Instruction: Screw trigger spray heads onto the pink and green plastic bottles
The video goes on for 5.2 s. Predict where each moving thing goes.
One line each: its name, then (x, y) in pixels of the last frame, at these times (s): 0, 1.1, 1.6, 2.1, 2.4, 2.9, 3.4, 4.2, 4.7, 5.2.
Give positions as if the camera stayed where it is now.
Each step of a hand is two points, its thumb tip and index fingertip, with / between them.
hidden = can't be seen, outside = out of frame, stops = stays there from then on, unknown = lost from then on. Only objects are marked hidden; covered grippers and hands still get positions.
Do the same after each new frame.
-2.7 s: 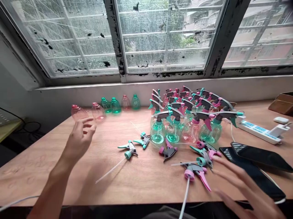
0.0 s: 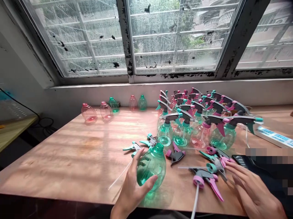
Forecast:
green plastic bottle: (152, 168) (150, 164) (130, 161) (157, 171) (148, 164) (157, 171) (164, 177) (166, 171) stops
teal and gray trigger spray head: (216, 164) (230, 173) (203, 195) (222, 169) (219, 196) (216, 200) (204, 183) stops
left hand: (153, 174)/(145, 150) (152, 169)/(138, 149) (120, 168)/(118, 154) (162, 189)/(144, 152) (144, 162)/(138, 151) (153, 179)/(139, 146) (167, 198)/(152, 157) (167, 185)/(151, 147) (166, 188)/(149, 149) (165, 186)/(149, 149)
right hand: (233, 181)/(224, 170) (233, 176)/(221, 164) (204, 179)/(193, 181) (230, 155)/(214, 151) (220, 158)/(196, 158) (209, 169)/(193, 165) (193, 184)/(187, 172) (189, 179)/(187, 171) stops

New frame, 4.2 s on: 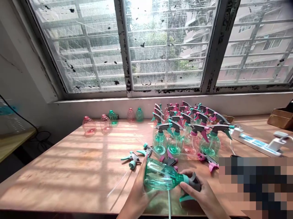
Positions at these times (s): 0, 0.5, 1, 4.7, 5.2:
green plastic bottle: (161, 176) (162, 177) (162, 176) (157, 171) (159, 177)
left hand: (162, 190)/(148, 155) (161, 193)/(146, 157) (160, 191)/(146, 157) (147, 160)/(150, 154) (153, 170)/(150, 154)

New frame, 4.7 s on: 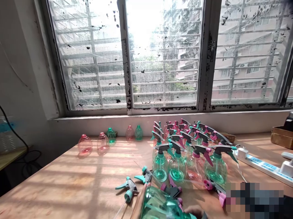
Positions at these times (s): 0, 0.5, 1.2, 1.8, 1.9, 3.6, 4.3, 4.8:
green plastic bottle: (160, 206) (163, 215) (162, 214) (161, 218) (162, 216) hidden (162, 215) (163, 214)
left hand: (148, 190)/(151, 181) (154, 204)/(151, 181) outside/(145, 187) outside/(144, 186) outside/(143, 186) unknown

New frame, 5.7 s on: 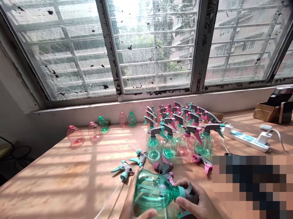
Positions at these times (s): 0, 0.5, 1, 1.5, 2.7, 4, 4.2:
left hand: (150, 209)/(136, 171) (151, 205)/(136, 169) (149, 201)/(138, 169) (150, 214)/(137, 169) (149, 212)/(135, 168) (151, 201)/(138, 170) unknown

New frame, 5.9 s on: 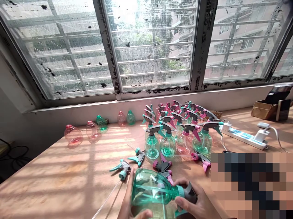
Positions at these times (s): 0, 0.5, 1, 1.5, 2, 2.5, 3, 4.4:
green plastic bottle: (153, 188) (153, 192) (153, 191) (155, 192) (154, 191) (155, 192) (154, 191) (152, 195)
right hand: (176, 198)/(173, 190) (178, 194)/(175, 187) (177, 195)/(176, 188) (178, 192)/(177, 186) (177, 195)/(176, 188) (177, 193)/(177, 186) (177, 193)/(176, 187) (176, 199)/(174, 192)

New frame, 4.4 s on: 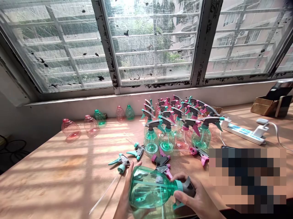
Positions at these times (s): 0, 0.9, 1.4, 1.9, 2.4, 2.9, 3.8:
left hand: (150, 201)/(134, 162) (151, 212)/(134, 163) (149, 204)/(135, 164) (148, 200)/(137, 165) (147, 204)/(134, 165) (150, 202)/(134, 164) (149, 206)/(135, 165)

